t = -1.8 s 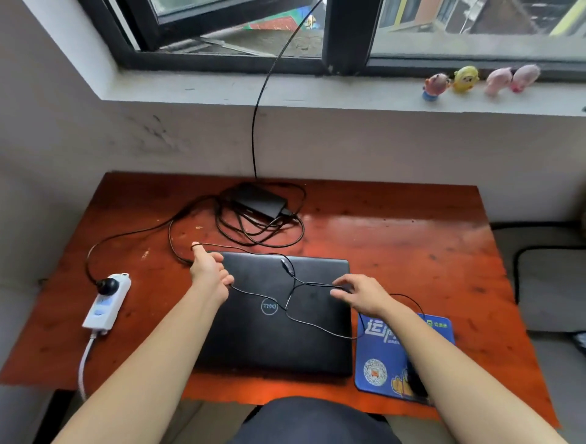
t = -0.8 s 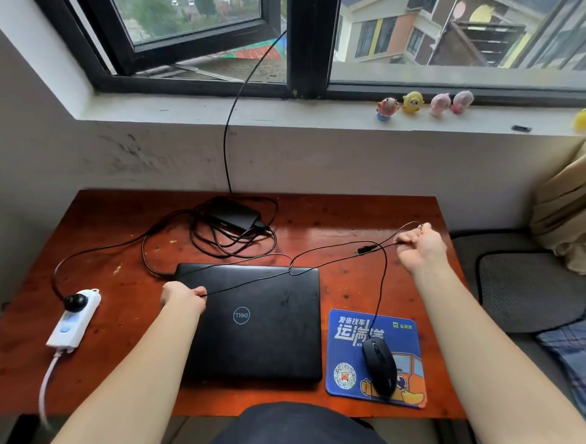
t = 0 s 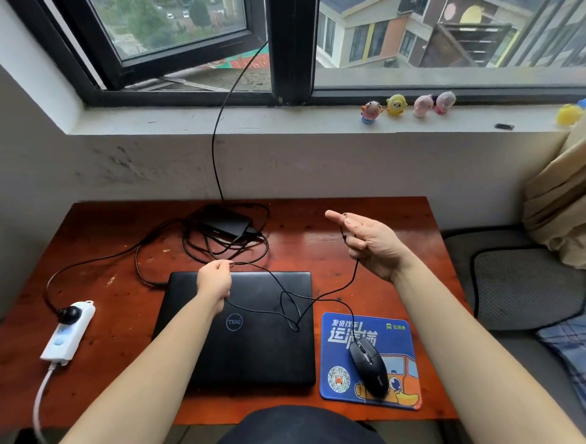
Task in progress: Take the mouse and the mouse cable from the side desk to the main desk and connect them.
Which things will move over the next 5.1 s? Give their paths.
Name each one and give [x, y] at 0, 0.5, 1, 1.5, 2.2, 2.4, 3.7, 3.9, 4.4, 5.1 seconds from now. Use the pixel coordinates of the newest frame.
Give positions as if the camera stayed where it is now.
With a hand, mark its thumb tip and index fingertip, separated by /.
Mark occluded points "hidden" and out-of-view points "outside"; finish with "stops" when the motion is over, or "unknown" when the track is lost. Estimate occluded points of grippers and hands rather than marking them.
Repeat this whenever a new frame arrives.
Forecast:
thin black USB mouse cable: [293, 298] [301, 277] [296, 287] [309, 290] [279, 278] [275, 271] [214, 275] [212, 273] [217, 277] [156, 279]
left hand: [224, 264]/[233, 263] [207, 267]/[208, 263] [274, 300]/[279, 306] [283, 271]/[280, 264] [230, 220]/[233, 222] [208, 226]/[212, 226] [153, 270]/[155, 268] [168, 303]/[167, 300] [175, 292]/[184, 303] [42, 223]/[21, 222]
right hand: [344, 221]/[337, 223] [386, 171]/[381, 162] [354, 222]/[343, 221] [363, 278]/[353, 274] [322, 292]/[314, 302] [346, 276]/[345, 296] [222, 311]/[224, 313] [210, 303]/[209, 303] [195, 315]/[194, 310] [175, 325]/[180, 312]

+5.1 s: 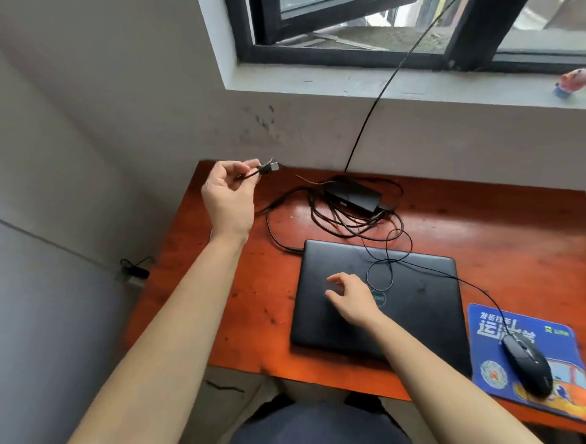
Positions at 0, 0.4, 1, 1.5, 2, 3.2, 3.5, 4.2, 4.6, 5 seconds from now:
thin black USB mouse cable: [364, 245] [287, 213] [283, 217] [294, 217] [295, 214] [300, 213] [301, 219] stops
left hand: [256, 175]/[247, 172] [263, 259]/[250, 259] [284, 265]/[253, 247] [280, 277]/[287, 269] [287, 280]/[288, 276] [288, 280]/[288, 279] [289, 282]/[289, 281] [291, 281]/[288, 279] [291, 283]/[291, 279] [291, 287]/[295, 278]
right hand: [327, 292]/[327, 280] [315, 278]/[318, 267] [312, 270]/[321, 256] [314, 271]/[322, 256] [315, 272]/[323, 257] [315, 272]/[323, 256] [315, 272]/[323, 256] [315, 272]/[323, 257] [315, 272]/[322, 257] [322, 279]/[321, 264]

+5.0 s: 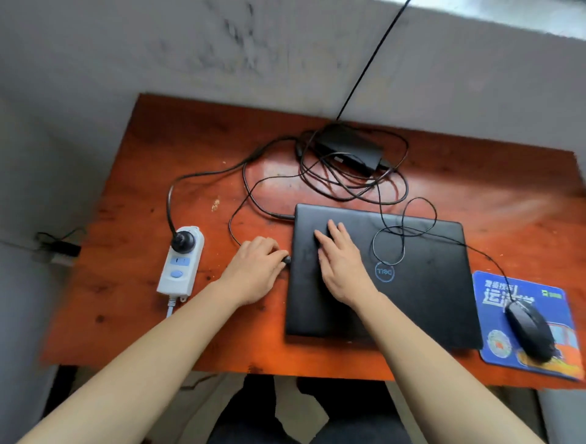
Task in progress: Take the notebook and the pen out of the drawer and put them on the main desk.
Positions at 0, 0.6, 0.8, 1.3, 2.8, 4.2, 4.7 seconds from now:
left hand: [284, 263]/[286, 252] [120, 259]/[83, 234] outside unknown
right hand: [322, 251]/[318, 233] [276, 190]/[271, 150] [111, 357]/[77, 289] unknown

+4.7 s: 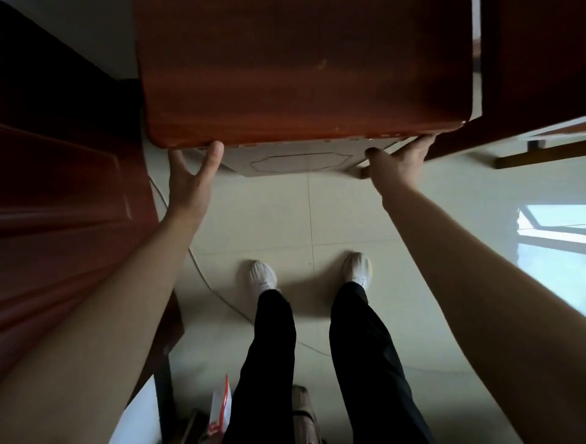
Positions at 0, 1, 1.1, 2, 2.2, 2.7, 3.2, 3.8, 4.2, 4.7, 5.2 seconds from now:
wooden drawer: [298, 148] [309, 188] stops
gray ring-bound notebook: hidden [301, 167] [301, 167] [301, 167] [301, 167] [306, 173] [315, 215] [311, 64] [315, 71] stops
white and black pen: hidden hidden hidden hidden hidden hidden hidden [278, 198] [278, 198] [251, 198] [287, 208]
left hand: [215, 137]/[189, 127] [238, 233]/[203, 224] [241, 236]/[221, 227] [267, 199]/[234, 169] [275, 189]/[235, 162] [256, 174]/[228, 172] [268, 213]/[233, 204] [262, 99]/[219, 50] [250, 173]/[212, 133] [233, 238]/[219, 215] [239, 237]/[216, 214]
right hand: [372, 157]/[427, 128] [401, 201]/[418, 199] [393, 198]/[406, 207] [357, 194]/[384, 163] [338, 192]/[358, 168] [359, 156]/[363, 169] [380, 220]/[390, 229] [377, 101]/[418, 66] [355, 192]/[367, 177] [271, 201]/[276, 186] [308, 213]/[309, 208]

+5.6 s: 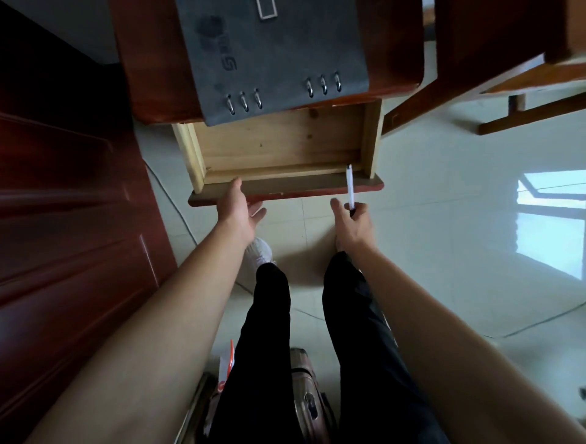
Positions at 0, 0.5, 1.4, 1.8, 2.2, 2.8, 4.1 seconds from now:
wooden drawer: [286, 160] [285, 145] [282, 119] [282, 116] hidden hidden hidden
gray ring-bound notebook: [273, 48] [273, 48] [273, 48] [268, 36] [270, 79] [285, 130] outside
white and black pen: [351, 189] [348, 163] [362, 75] outside [305, 47] [412, 53] hidden
left hand: [241, 177]/[244, 186] [234, 179]/[228, 182] [224, 138]/[213, 135] [217, 75]/[169, 59] [243, 94]/[192, 72] [200, 89]/[213, 104] unknown
right hand: [334, 200]/[342, 212] [338, 187]/[343, 182] [361, 111]/[358, 113] [345, 28]/[358, 5] [324, 67]/[355, 25] [370, 76]/[364, 92] unknown

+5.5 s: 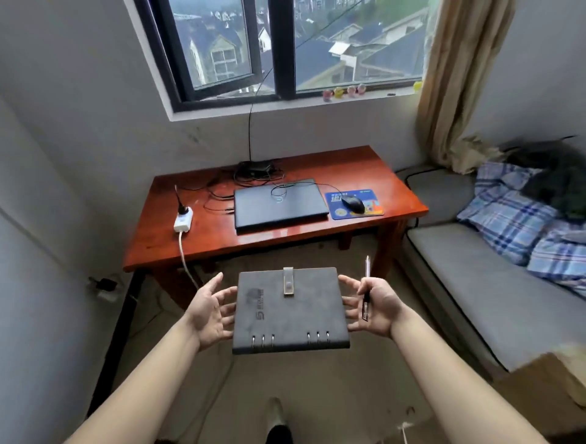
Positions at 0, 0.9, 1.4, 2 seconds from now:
gray ring-bound notebook: [290, 309] [346, 161] [345, 163] [348, 169]
white and black pen: [366, 287] [384, 156] [376, 158] [375, 177]
left hand: [225, 277]/[245, 294] [318, 140]/[323, 153] [326, 147]/[328, 158] [351, 145]/[346, 155]
right hand: [356, 298]/[333, 282] [379, 160]/[369, 155] [369, 161]/[367, 160] [368, 176]/[364, 181]

